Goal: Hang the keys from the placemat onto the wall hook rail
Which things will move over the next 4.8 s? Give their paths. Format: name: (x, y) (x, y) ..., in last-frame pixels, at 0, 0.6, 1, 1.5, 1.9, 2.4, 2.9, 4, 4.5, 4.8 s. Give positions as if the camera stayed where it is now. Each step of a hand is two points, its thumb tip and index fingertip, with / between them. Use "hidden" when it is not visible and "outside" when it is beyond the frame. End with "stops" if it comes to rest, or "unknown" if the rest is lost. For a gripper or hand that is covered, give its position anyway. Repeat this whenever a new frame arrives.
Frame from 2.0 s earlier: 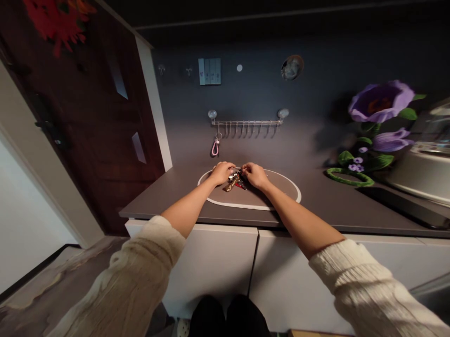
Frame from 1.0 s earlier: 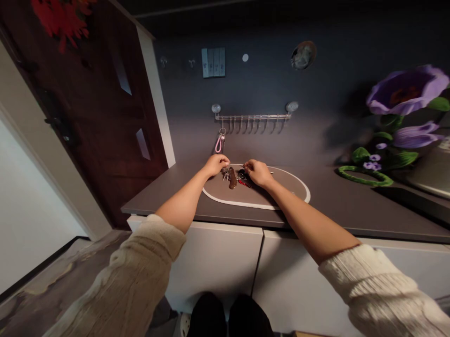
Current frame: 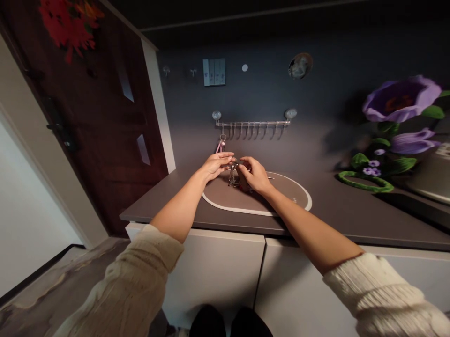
keys with brown fob: (233, 173) (236, 172) (235, 172) (233, 168) (232, 147) (230, 145) (229, 148) stops
left hand: (232, 158)/(233, 155) (235, 160)/(236, 154) (235, 159)/(235, 153) (233, 152)/(232, 151) (224, 156)/(227, 160) (225, 161)/(227, 165) (224, 162)/(226, 166) (230, 173)/(231, 173) (232, 179)/(230, 181) (231, 178)/(230, 179)
right hand: (241, 166)/(239, 161) (244, 163)/(242, 158) (241, 163)/(239, 165) (240, 157)/(238, 161) (238, 140)/(237, 142) (234, 133)/(233, 135) (233, 137)/(231, 139) (235, 161)/(235, 157) (242, 169)/(238, 164) (239, 173)/(235, 171)

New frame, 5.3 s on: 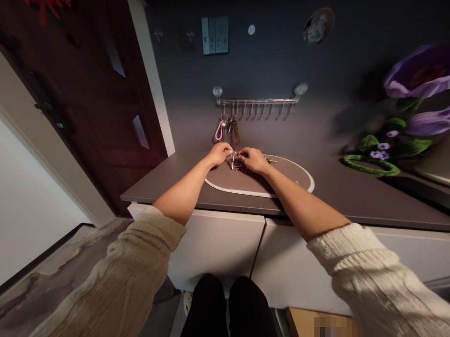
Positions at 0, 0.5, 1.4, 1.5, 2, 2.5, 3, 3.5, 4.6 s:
small silver keys: (233, 160) (235, 155) (240, 153) (240, 151) (246, 134) (241, 121) (238, 124) (238, 126) (234, 125)
left hand: (232, 152)/(233, 154) (234, 148)/(233, 149) (239, 145)/(237, 147) (239, 145)/(237, 147) (235, 151)/(235, 156) stops
right hand: (239, 157)/(237, 156) (238, 152)/(237, 153) (241, 146)/(243, 148) (242, 145)/(244, 147) (247, 127)/(249, 130) (243, 114)/(243, 114) (241, 116)/(240, 116) (242, 121)/(241, 120) (243, 143)/(243, 146)

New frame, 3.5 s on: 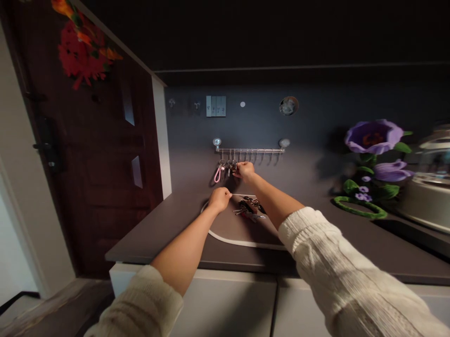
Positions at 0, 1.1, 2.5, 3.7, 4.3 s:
black-headed key: hidden hidden (240, 203) (236, 195) (236, 190)
left hand: (231, 194)/(231, 198) (231, 196)/(233, 197) (230, 199)/(232, 200) (234, 190)/(236, 189) (234, 188)/(234, 185)
right hand: (237, 165)/(236, 165) (240, 186)/(239, 189) (240, 196)/(239, 198) (236, 189)/(238, 187) (236, 187)/(238, 187)

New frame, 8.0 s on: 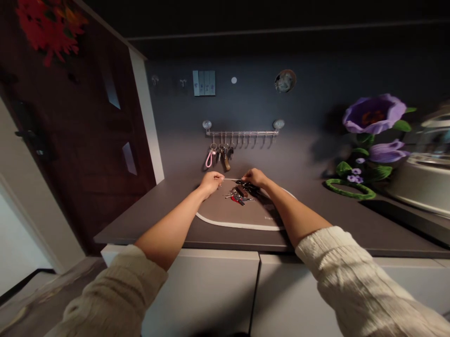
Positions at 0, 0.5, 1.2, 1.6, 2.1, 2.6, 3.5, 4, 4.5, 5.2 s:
black-headed key: (240, 182) (240, 183) (237, 177) (235, 171) (232, 173) (231, 172) (239, 150) stops
left hand: (224, 179)/(225, 179) (224, 181)/(225, 181) (226, 180)/(228, 177) (234, 172)/(235, 172) (229, 169)/(231, 171) (229, 168)/(231, 170) (228, 168)/(230, 171) (228, 168)/(229, 171) (227, 170)/(229, 171) (233, 184)/(236, 183)
right hand: (242, 181)/(243, 181) (243, 186)/(243, 186) (236, 175)/(239, 173) (235, 170)/(238, 168) (236, 169)/(236, 169) (234, 169)/(234, 170) (242, 144)/(242, 145) (242, 144)/(241, 144) unknown

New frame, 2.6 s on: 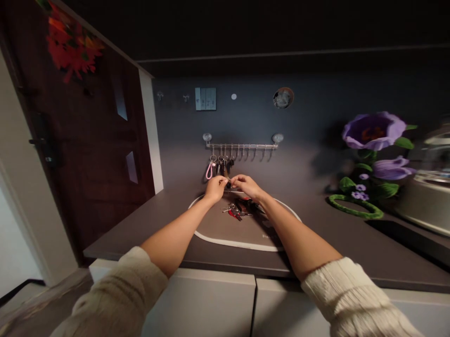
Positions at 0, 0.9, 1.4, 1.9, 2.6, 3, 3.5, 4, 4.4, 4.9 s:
black-headed key: (229, 184) (237, 162) stops
silver keys on ring: (227, 210) (227, 210) (227, 210) (227, 210) (227, 210) (227, 210) (224, 207) (227, 202) (230, 196) (232, 194)
left hand: (227, 180)/(229, 182) (226, 180)/(228, 183) (226, 181)/(227, 183) (225, 182)/(227, 183) (231, 197)/(234, 196) (228, 202)/(234, 201) (227, 200)/(228, 201) (227, 190)/(228, 191) (229, 185)/(229, 186) (232, 186)/(230, 186)
right hand: (231, 182)/(232, 183) (241, 157)/(241, 158) (240, 156)/(240, 157) unknown

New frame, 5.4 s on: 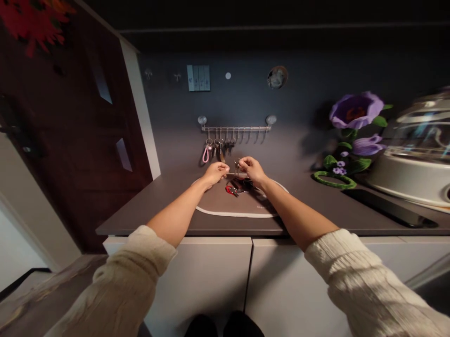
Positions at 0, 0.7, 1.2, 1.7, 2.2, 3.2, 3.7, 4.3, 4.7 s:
silver keys on ring: (238, 168) (240, 147) (239, 144) (240, 147) stops
keys with red tag: (230, 190) (230, 190) (230, 190) (230, 190) (230, 190) (230, 190) (229, 191) (228, 184) (226, 180)
left hand: (230, 169)/(229, 169) (230, 172)/(231, 174) (232, 171)/(232, 175) (231, 171)/(231, 175) (231, 175)/(233, 176) (224, 189)/(231, 187) (225, 188)/(227, 189) (224, 176)/(225, 177) (225, 169)/(224, 169)
right hand: (238, 161)/(240, 163) (243, 141)/(243, 141) (241, 138)/(240, 139) (239, 143)/(239, 144) (241, 146)/(240, 145) (238, 175)/(236, 174) (235, 180)/(233, 179) (236, 180)/(233, 180) (234, 178)/(231, 176)

